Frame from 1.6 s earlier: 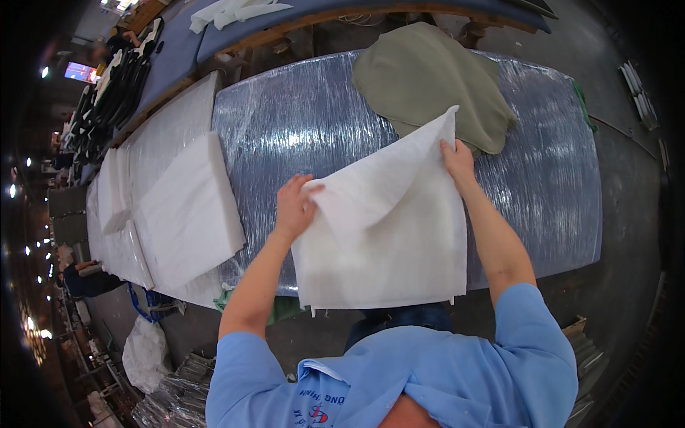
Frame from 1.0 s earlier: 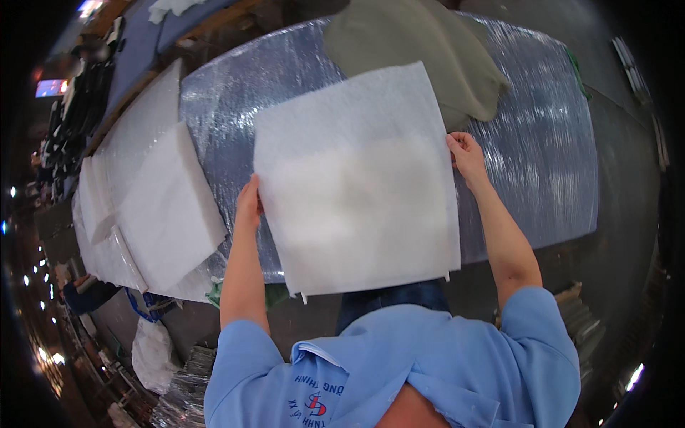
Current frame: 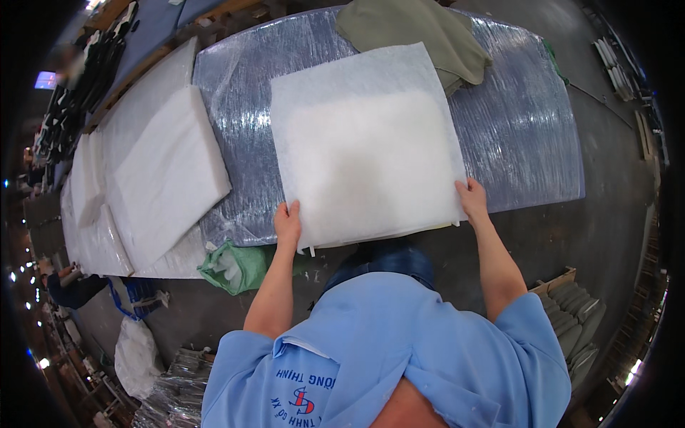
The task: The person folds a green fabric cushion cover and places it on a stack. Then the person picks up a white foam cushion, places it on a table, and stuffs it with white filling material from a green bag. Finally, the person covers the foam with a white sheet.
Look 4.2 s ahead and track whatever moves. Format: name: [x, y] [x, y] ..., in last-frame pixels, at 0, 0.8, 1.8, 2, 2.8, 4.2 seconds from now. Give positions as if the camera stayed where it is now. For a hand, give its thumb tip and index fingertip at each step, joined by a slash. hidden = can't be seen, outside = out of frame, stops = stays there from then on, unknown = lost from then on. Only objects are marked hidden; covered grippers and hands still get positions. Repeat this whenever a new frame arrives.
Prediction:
left hand: [295, 200]/[296, 206] [280, 173]/[282, 184] [266, 140]/[274, 154] [273, 133]/[281, 147] [274, 107]/[276, 122] [278, 152]/[285, 161]
right hand: [456, 179]/[456, 182] [456, 155]/[460, 159] [449, 113]/[447, 124] [444, 111]/[445, 123] [431, 85]/[437, 100] [443, 126]/[441, 136]

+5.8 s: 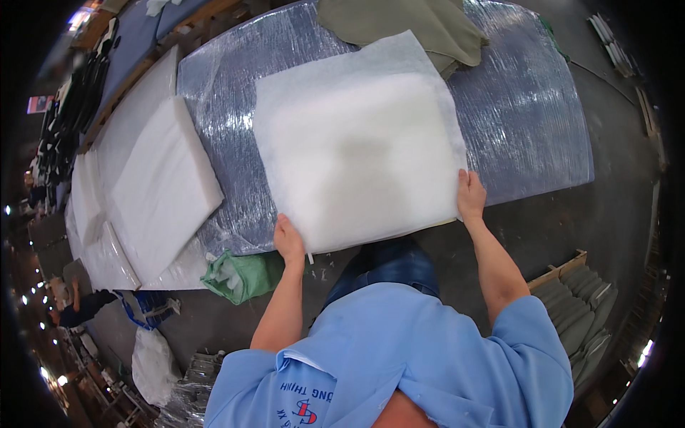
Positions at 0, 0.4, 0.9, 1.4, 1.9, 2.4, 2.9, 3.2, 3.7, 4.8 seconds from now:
left hand: [277, 212]/[284, 218] [289, 208]/[289, 208] [326, 207]/[318, 203] [309, 204]/[302, 201] [304, 171]/[296, 174] [285, 166]/[283, 168] [266, 155]/[270, 158] [272, 129]/[272, 136] [272, 120]/[269, 124] [288, 215]/[291, 211]
right hand: [462, 167]/[463, 180] [452, 180]/[457, 183] [423, 194]/[427, 185] [436, 190]/[441, 183] [430, 154]/[437, 150] [433, 146]/[437, 144] [441, 126]/[441, 128] [431, 104]/[432, 109] [408, 106]/[414, 100] [462, 159]/[458, 159]

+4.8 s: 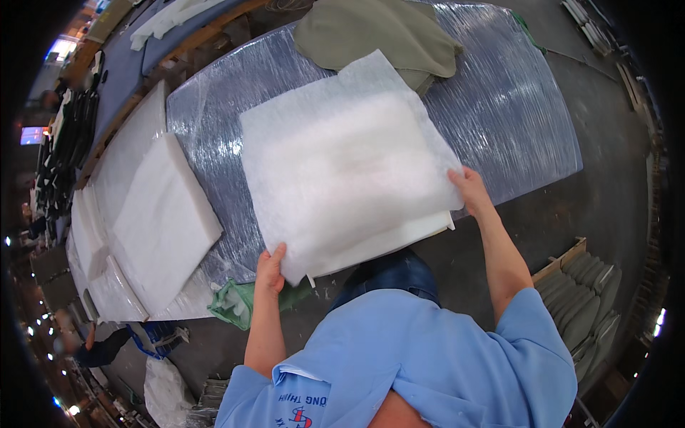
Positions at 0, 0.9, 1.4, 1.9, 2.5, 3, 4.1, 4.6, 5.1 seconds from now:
left hand: [286, 242]/[287, 238] [248, 179]/[267, 183] [245, 142]/[249, 145] [245, 166]/[258, 173] [261, 198]/[273, 200] [270, 215]/[274, 221] [290, 248]/[293, 247] [267, 259]/[270, 256] [297, 242]/[303, 241]
right hand: [445, 172]/[442, 172] [440, 126]/[437, 137] [410, 87]/[413, 94] [421, 100]/[420, 111] [440, 126]/[438, 142] [448, 159]/[450, 172] [455, 185]/[454, 195] [470, 191]/[473, 185] [435, 189]/[437, 200]

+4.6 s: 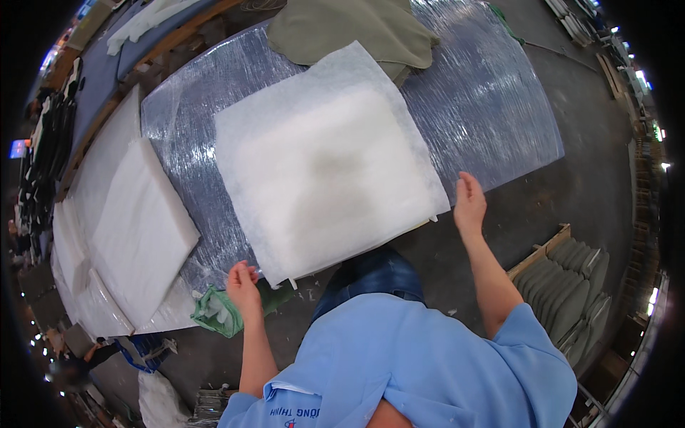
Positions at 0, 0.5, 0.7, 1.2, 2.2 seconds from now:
left hand: [246, 264]/[248, 261] [275, 244]/[281, 243] [263, 242]/[277, 244] [264, 248]/[282, 240] [252, 218]/[265, 227]
right hand: [452, 179]/[454, 173] [414, 180]/[418, 191] [413, 175]/[415, 190] [420, 172]/[409, 191] [396, 151]/[406, 164]

